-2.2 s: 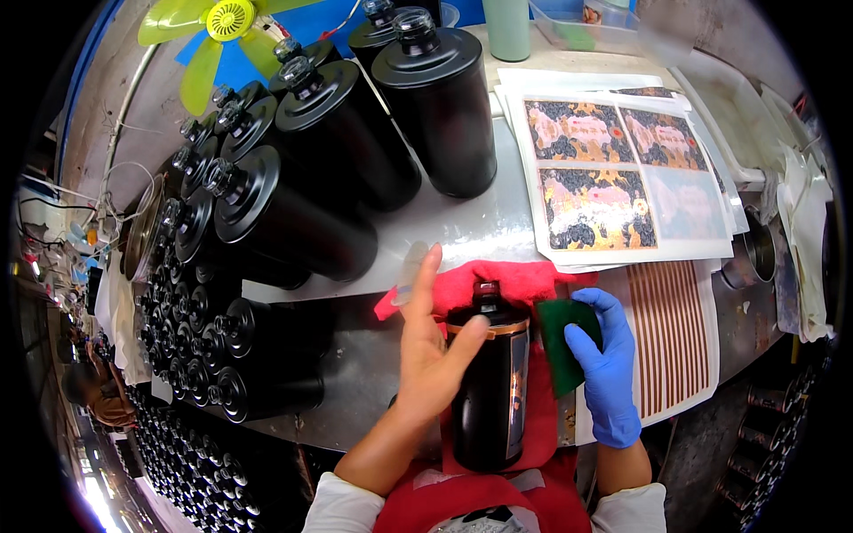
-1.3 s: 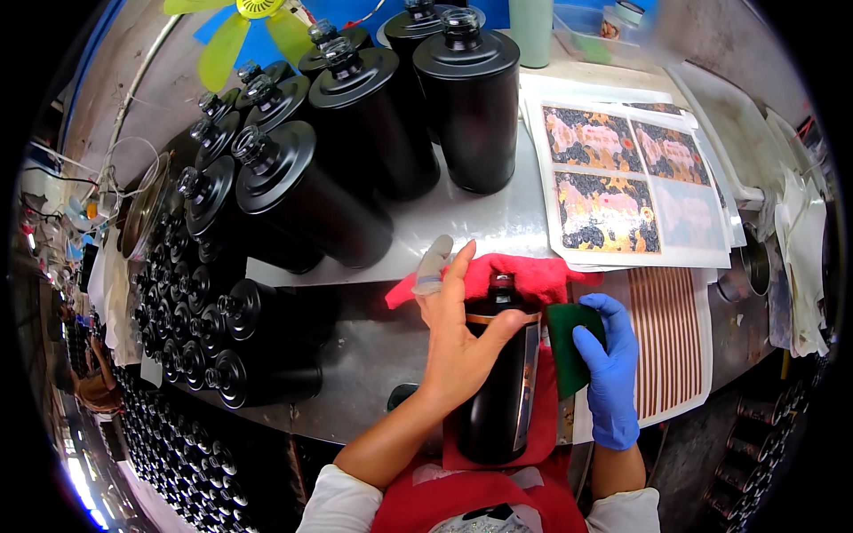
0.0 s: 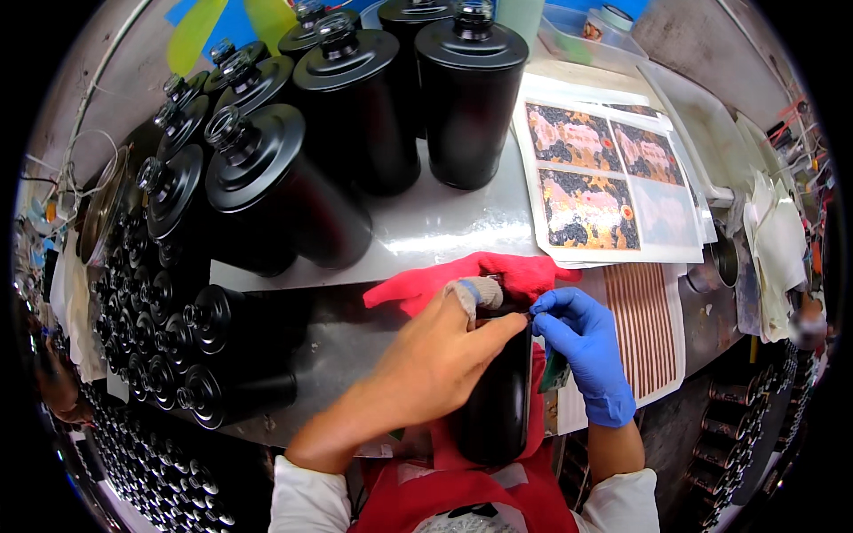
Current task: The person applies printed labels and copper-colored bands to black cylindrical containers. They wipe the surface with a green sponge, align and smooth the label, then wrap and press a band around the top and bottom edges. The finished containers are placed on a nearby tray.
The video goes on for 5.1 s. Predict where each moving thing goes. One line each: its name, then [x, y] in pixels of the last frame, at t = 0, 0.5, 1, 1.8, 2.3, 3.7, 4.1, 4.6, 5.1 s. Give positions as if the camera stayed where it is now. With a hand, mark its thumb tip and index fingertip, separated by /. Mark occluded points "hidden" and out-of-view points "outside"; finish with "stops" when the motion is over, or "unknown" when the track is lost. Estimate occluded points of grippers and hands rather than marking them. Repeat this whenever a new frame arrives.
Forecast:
black bottle with copper trim: [494, 384] [497, 384] [491, 382] [490, 375] [496, 377] [479, 370] stops
green sponge pad: [553, 369] [546, 370] [535, 363] [542, 377] [569, 355] [537, 318] [559, 332] [562, 330] [529, 338]
left hand: [494, 347]/[522, 319] [489, 350]/[526, 316] [488, 353]/[493, 291] [488, 358]/[435, 302] [517, 318]/[468, 254] [503, 459]/[499, 408] [493, 468]/[463, 400] [495, 473]/[458, 397] [495, 482]/[440, 371]
right hand: [537, 321]/[536, 309] [530, 325]/[531, 315] [517, 328]/[526, 314] [521, 322]/[529, 321] [584, 308]/[569, 304] [546, 320]/[557, 285] [561, 314]/[573, 287] [558, 316]/[571, 288] [541, 318]/[556, 288]

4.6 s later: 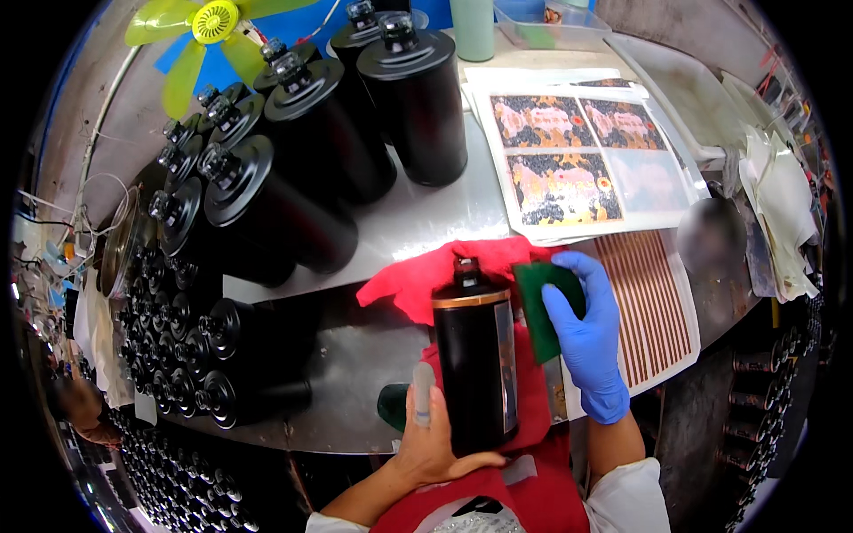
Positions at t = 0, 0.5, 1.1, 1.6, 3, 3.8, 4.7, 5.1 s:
black bottle with copper trim: [476, 362] [475, 360] [470, 356] [475, 358] [486, 354] [486, 354] [497, 349] [491, 355]
green sponge pad: [545, 306] [512, 318] [605, 423] [610, 410] [657, 447] [660, 421] [653, 407] [647, 405]
copper band strip: hidden hidden [618, 305] [611, 300] [539, 431] [549, 417] stops
left hand: [499, 461]/[453, 383] [499, 470]/[433, 359] [471, 420]/[432, 365] [496, 427]/[445, 366] [449, 445]/[449, 442] [464, 433]/[459, 431] [476, 435]/[452, 382] [468, 442]/[431, 365]
right hand: [538, 293]/[548, 264] [522, 297]/[534, 266] [625, 385]/[615, 392] [629, 370]/[627, 368] [640, 407]/[642, 407] [645, 379]/[647, 386] [635, 371]/[639, 376] [625, 369]/[628, 372]

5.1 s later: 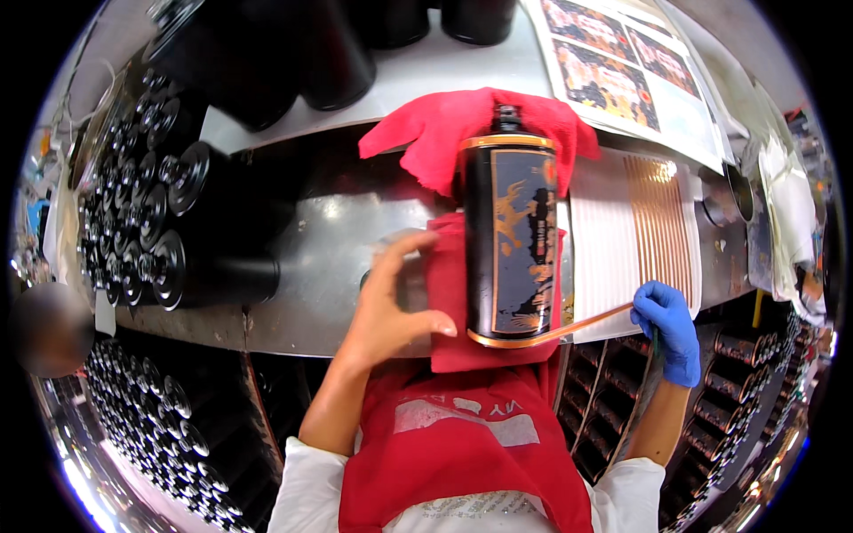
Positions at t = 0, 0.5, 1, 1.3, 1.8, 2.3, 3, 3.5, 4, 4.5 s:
black bottle with copper trim: [512, 236] [482, 235] [489, 232] [486, 231] [491, 230] [490, 232] [496, 231] [498, 234] [472, 232] [475, 231]
green sponge pad: [656, 344] [613, 368] [626, 383] [598, 371] [572, 380] [558, 391] [576, 350] [582, 356] [556, 347] [549, 348]
copper band strip: [549, 336] [515, 343] [528, 350] [506, 344] [510, 341] [497, 343] [497, 341] [508, 340] [475, 339] [482, 340]
left hand: [471, 347]/[437, 241] [469, 327]/[432, 249] [496, 333]/[522, 259] [498, 334]/[479, 248] [519, 348]/[522, 265] [509, 345]/[492, 252] [509, 341]/[460, 239] [514, 351]/[494, 249] [464, 322]/[430, 245] [467, 326]/[430, 243]
right hand: [637, 299]/[638, 304] [593, 314]/[587, 319] [597, 341]/[595, 342] [570, 324]/[566, 328] [534, 332]/[534, 335] [526, 338]/[528, 337] [577, 306]/[564, 300] [584, 340]/[595, 321] [557, 336]/[571, 314] [552, 335]/[566, 313]

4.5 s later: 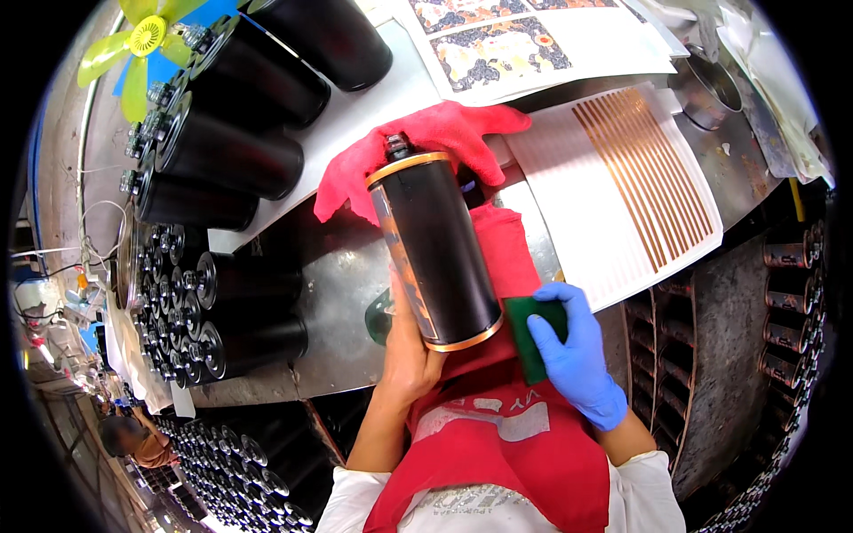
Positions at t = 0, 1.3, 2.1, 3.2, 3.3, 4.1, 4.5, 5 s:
black bottle with copper trim: [435, 247] [433, 248] [436, 240] [771, 406] [771, 404] hidden hidden hidden
green sponge pad: [534, 334] [530, 337] [458, 159] [771, 418] [770, 416] [597, 398] [515, 248] [571, 305]
left hand: [458, 332]/[389, 273] [462, 335]/[399, 274] [480, 360]/[480, 347] [432, 278]/[426, 247] [440, 279]/[431, 247] [527, 431]/[540, 343] [231, 366]/[198, 365] [208, 343]/[203, 349]
right hand: [534, 321]/[544, 295] [529, 325]/[535, 300] [396, 154]/[415, 143] [789, 411]/[782, 419] [789, 410]/[782, 417] [557, 357]/[540, 342] [456, 205]/[459, 190] [534, 259]/[525, 239]

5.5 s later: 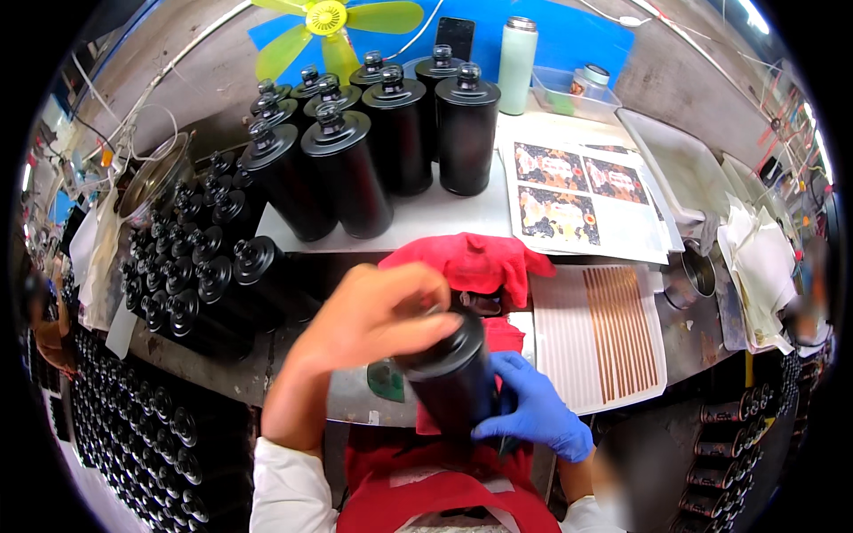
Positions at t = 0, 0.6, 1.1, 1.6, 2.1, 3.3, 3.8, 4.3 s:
black bottle: [450, 370] [476, 337] [469, 328] [473, 301] [473, 301] [473, 301] [473, 301] [469, 327]
green sponge pad: [509, 433] [581, 293] [603, 334] [539, 380] [530, 353] [530, 429] [528, 426] [526, 423]
ornate printed label: [558, 216] [560, 223] [563, 247] [478, 367] [474, 341] stops
left hand: [448, 328]/[432, 308] [486, 364]/[458, 305] [467, 352]/[430, 281] [455, 342]/[455, 327] [445, 295]/[444, 298] [444, 386]/[440, 385] [444, 389]/[435, 395] [452, 391]/[426, 331]
right hand: [473, 429]/[480, 351] [602, 236]/[592, 251] [598, 291]/[606, 282] [509, 338]/[508, 325] [511, 304]/[511, 306] [506, 389]/[507, 390] [501, 390]/[506, 394] [512, 380]/[518, 346]

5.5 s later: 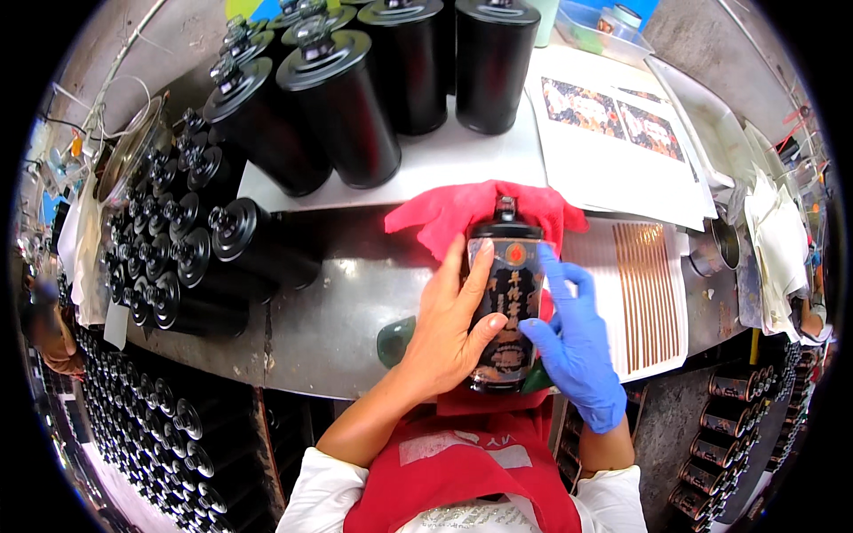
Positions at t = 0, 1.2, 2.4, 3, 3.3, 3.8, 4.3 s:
green sponge pad: [537, 380] hidden [535, 362] [541, 361] [545, 360] [540, 362] [556, 188]
left hand: [499, 324]/[478, 248] [508, 326]/[468, 247] [493, 256]/[489, 238] [485, 245]/[488, 236] [482, 252]/[484, 239] [485, 250]/[476, 242] [411, 339]/[390, 306]
right hand: [525, 323]/[548, 253] [504, 334]/[494, 265] [534, 378]/[521, 352] [539, 378]/[530, 351] [541, 376]/[532, 350] [539, 376]/[530, 348] [548, 196]/[546, 168]

